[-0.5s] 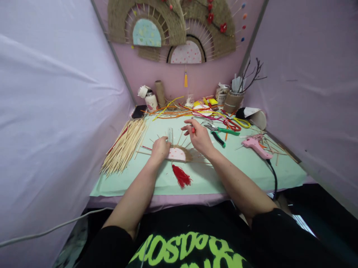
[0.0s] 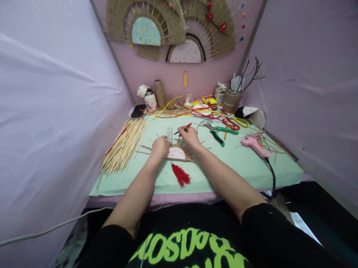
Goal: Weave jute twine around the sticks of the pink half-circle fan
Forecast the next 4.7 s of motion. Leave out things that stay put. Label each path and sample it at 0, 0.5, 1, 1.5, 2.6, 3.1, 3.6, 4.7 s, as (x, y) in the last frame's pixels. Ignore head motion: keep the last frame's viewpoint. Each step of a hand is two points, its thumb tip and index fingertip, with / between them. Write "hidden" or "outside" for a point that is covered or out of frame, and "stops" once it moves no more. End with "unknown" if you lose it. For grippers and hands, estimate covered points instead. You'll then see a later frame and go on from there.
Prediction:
clear plastic ruler: (169, 136) (169, 137) (170, 137) (169, 137) (169, 137) (169, 137) (161, 134) (164, 137)
red pen: (183, 129) (181, 132) (181, 132) (181, 132) (180, 132) (181, 132) (180, 132) (176, 135)
left hand: (169, 142)/(167, 137) (168, 142)/(166, 137) (168, 142)/(166, 138) (169, 142)/(167, 138) (169, 142)/(166, 138) (169, 142)/(166, 138) (161, 137)/(158, 131) (164, 143)/(163, 137)
right hand: (179, 128)/(178, 133) (178, 130)/(176, 137) (178, 131)/(177, 138) (178, 131)/(177, 139) (178, 131)/(177, 139) (179, 131)/(178, 138) (176, 131)/(175, 136) (172, 135)/(171, 139)

